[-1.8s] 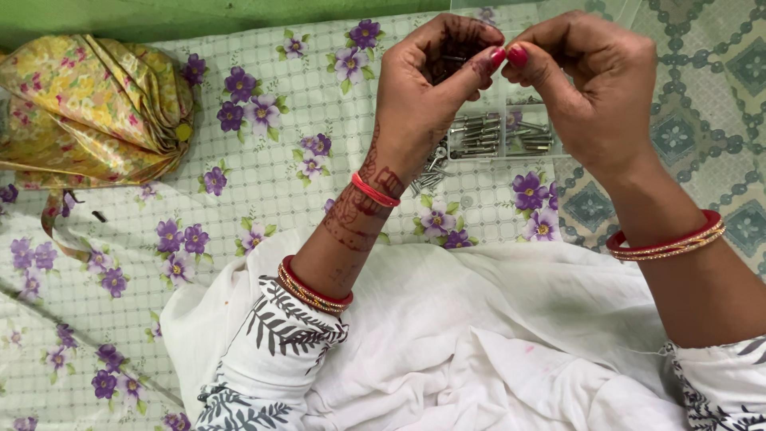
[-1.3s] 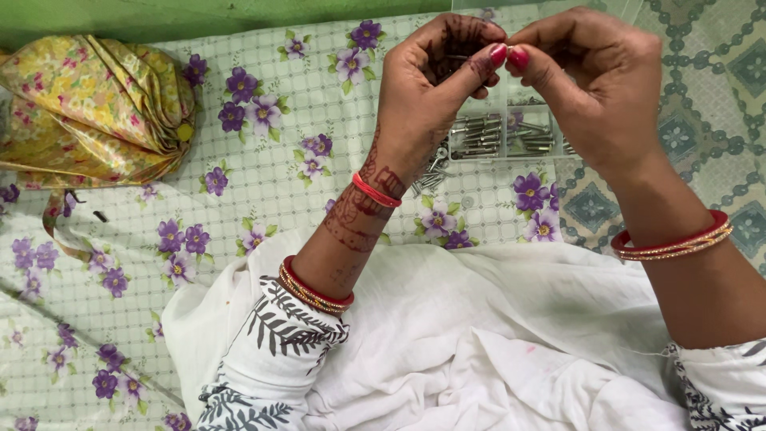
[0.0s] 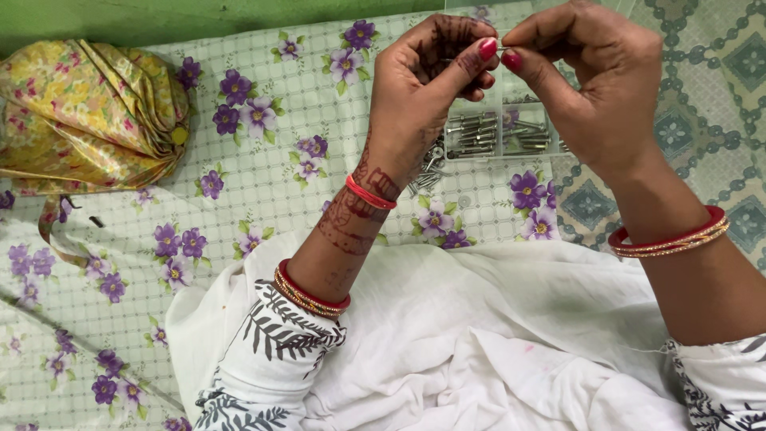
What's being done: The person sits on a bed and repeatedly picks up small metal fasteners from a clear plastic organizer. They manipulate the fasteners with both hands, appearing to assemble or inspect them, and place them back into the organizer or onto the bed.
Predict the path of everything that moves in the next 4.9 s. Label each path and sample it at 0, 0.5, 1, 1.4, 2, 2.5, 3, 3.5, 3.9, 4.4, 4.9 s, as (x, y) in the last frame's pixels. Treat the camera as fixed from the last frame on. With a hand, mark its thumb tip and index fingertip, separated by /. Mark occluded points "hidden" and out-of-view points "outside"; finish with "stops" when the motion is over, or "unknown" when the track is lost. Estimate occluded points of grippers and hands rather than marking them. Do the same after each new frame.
small silver screw: (499, 49) (502, 48) (503, 49) (528, 32) (532, 93) (532, 93) hidden hidden hidden hidden hidden
small silver screw: hidden hidden hidden hidden (488, 30) (492, 53) (499, 55) (500, 45) stops
left hand: (482, 48)/(490, 37) (486, 51)/(489, 39) (489, 56)/(490, 40) (462, 52)/(467, 15) (464, 42)/(476, 31) (475, 47)/(475, 45) (482, 50)/(485, 37) (490, 52)/(489, 49) (486, 50)/(484, 43) stops
right hand: (512, 53)/(515, 44) (512, 50)/(515, 39) (511, 50)/(514, 40) (544, 41)/(547, 37) (554, 86)/(556, 84) (542, 26)/(541, 24) (514, 49)/(513, 49) (511, 46)/(509, 44) (513, 49)/(506, 46) (506, 48)/(509, 42) (516, 51)/(513, 49)

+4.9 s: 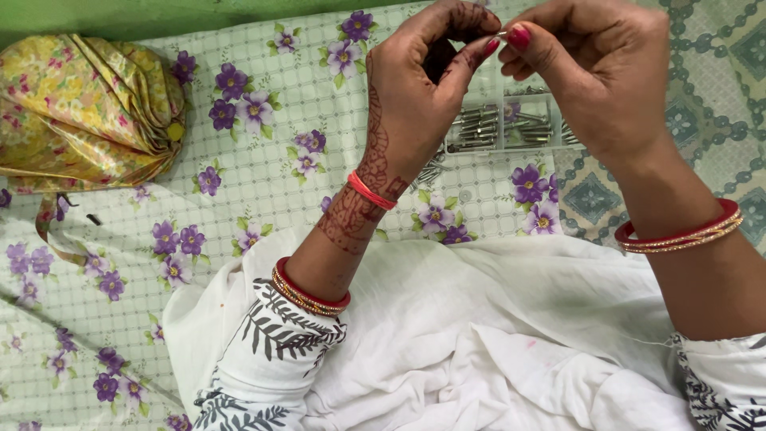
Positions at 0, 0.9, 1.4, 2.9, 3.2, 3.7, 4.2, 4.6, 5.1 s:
small silver screw: (502, 34) (508, 30) (574, 19) hidden hidden hidden hidden hidden hidden
small silver screw: hidden hidden (416, 25) hidden (503, 40) (497, 32) stops
left hand: (488, 37)/(488, 23) (490, 36)/(490, 18) (434, 53)/(437, 4) (419, 19)/outside (489, 60)/(506, 44) (486, 39)/(493, 44) (491, 30)/(492, 40) (495, 31)/(490, 34) (492, 29)/(494, 26)
right hand: (521, 36)/(518, 34) (530, 45)/(532, 33) (574, 28)/(568, 28) (470, 95)/(473, 79) (516, 32)/(515, 34) (509, 38)/(510, 30) (517, 36)/(513, 35) (520, 29)/(516, 26) (512, 31)/(516, 22)

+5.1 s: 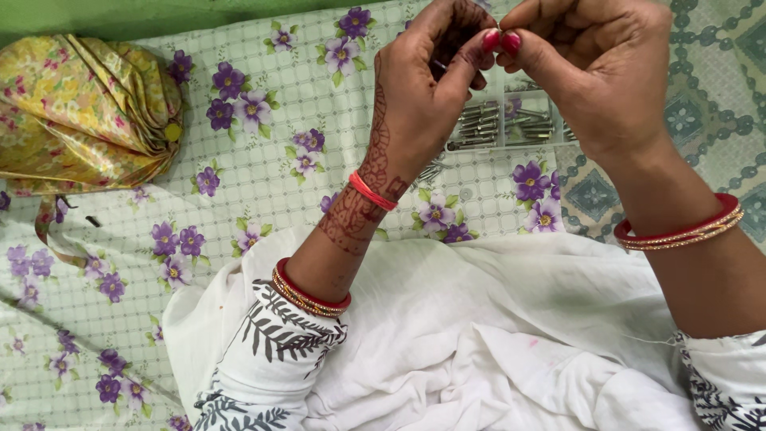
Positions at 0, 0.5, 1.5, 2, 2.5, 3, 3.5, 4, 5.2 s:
small silver screw: (499, 31) (501, 32) (521, 13) hidden hidden hidden hidden hidden hidden
small silver screw: hidden hidden hidden hidden hidden hidden (495, 39) (506, 22) (516, 26)
long silver screw: (439, 65) (439, 67) (426, 68) hidden hidden hidden (466, 50) hidden (450, 40)
left hand: (489, 31)/(490, 27) (487, 30)/(490, 38) (480, 35)/(474, 42) (391, 120)/(382, 106) (399, 123)/(390, 114) (426, 75)/(420, 68) (496, 43)/(487, 34) (489, 38)/(492, 23) (495, 34)/(500, 18)
right hand: (508, 32)/(512, 23) (510, 34)/(510, 28) (540, 19)/(544, 14) (596, 52)/(601, 46) (598, 59)/(597, 59) (516, 50)/(513, 39) (515, 30)/(511, 36) (527, 19)/(516, 30) (542, 18)/(529, 30)

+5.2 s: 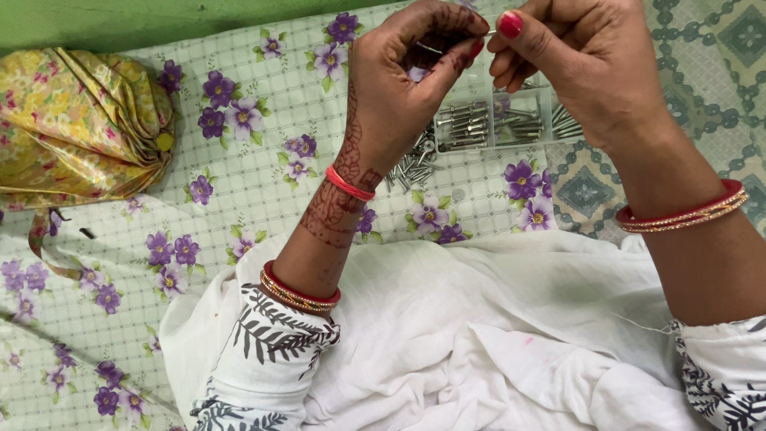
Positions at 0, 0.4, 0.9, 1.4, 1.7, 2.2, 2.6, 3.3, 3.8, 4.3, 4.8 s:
small silver screw: (492, 32) (487, 30) (486, 37) (487, 38) (504, 22) (526, 62) hidden hidden hidden hidden hidden
left hand: (472, 40)/(476, 25) (474, 39)/(475, 23) (476, 41)/(478, 25) (478, 43)/(477, 27) (470, 41)/(464, 25) (402, 104)/(398, 104) (403, 138)/(389, 128) (392, 131)/(383, 129) (386, 138)/(379, 132) (428, 52)/(423, 47) (472, 28)/(462, 19)
right hand: (516, 24)/(505, 36) (510, 28)/(503, 30) (505, 33)/(498, 39) (503, 31)/(502, 38) (529, 25)/(531, 24) (541, 62)/(545, 60) (546, 28)/(541, 24) (519, 24)/(512, 20) (508, 43)/(505, 35) (488, 41)/(486, 8) (502, 32)/(494, 22)

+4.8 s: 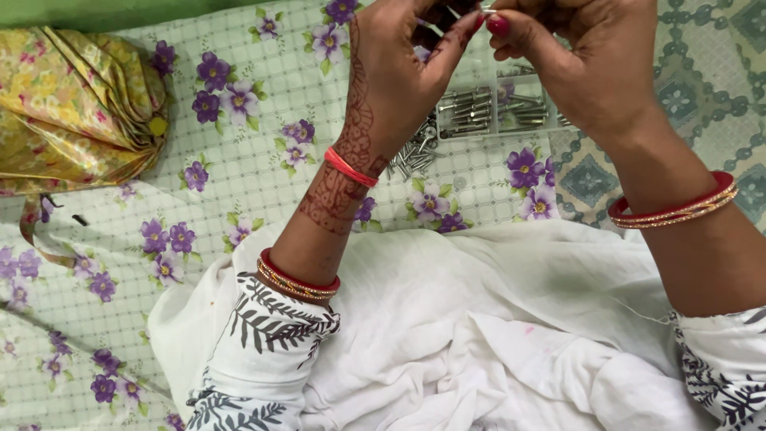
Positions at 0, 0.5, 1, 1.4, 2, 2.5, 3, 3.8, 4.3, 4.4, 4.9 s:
small silver screw: (488, 11) (490, 9) (492, 13) (488, 18) (495, 8) (497, 15) (485, 19) (499, 24) (480, 34) (482, 29) (484, 23)
long silver screw: (431, 29) (426, 33) (425, 30) (427, 37) (428, 32) (431, 29) (422, 44) (438, 42) (421, 40) (425, 34) (435, 26)
left hand: (474, 16)/(465, 7) (469, 16)/(467, 5) (470, 18)/(470, 7) (473, 20)/(475, 4) (472, 14)/(476, 2) (481, 17)/outside (471, 25)/(472, 13) (482, 27)/(484, 13) (470, 30)/(469, 18) (472, 28)/(468, 14) (478, 29)/(470, 3)
right hand: (505, 20)/(497, 10) (513, 20)/(505, 17) (517, 18)/(506, 14) (507, 21)/(502, 22) (516, 16)/(506, 12) (514, 13)/(510, 12) (501, 18)/(500, 16) (516, 22)/(523, 20) (504, 33)/(506, 30) (504, 36)/(503, 33) (520, 41)/(514, 36)

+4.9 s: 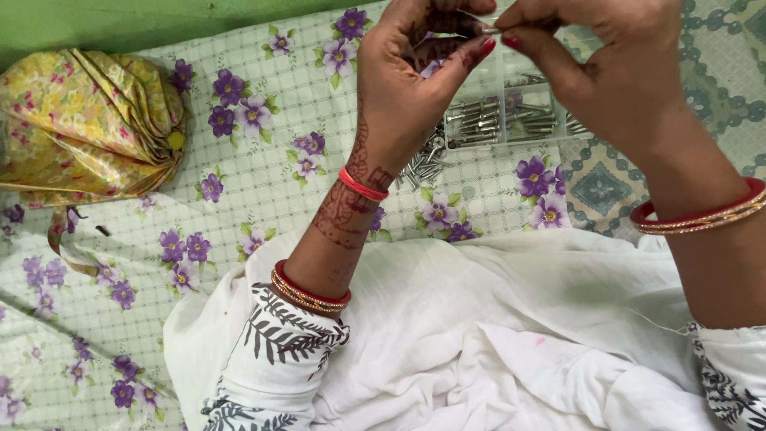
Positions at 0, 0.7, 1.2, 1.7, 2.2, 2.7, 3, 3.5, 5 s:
long silver screw: (443, 35) hidden hidden hidden hidden hidden hidden (423, 69) hidden
left hand: (486, 37)/(477, 12) (395, 141)/(389, 123) (407, 146)/(397, 126) (389, 133)/(385, 125) (396, 96)/(394, 91) (423, 74)/(430, 64) (425, 72)/(433, 63) (434, 74)/(444, 49) (484, 47)/(480, 35)
right hand: (527, 47)/(521, 43) (532, 66)/(535, 56) (547, 58)/(552, 53) (632, 25)/(629, 18) (586, 62)/(579, 54) (543, 73)/(548, 57) (582, 62)/(558, 56) (568, 59)/(541, 49) (522, 35)/(508, 31)

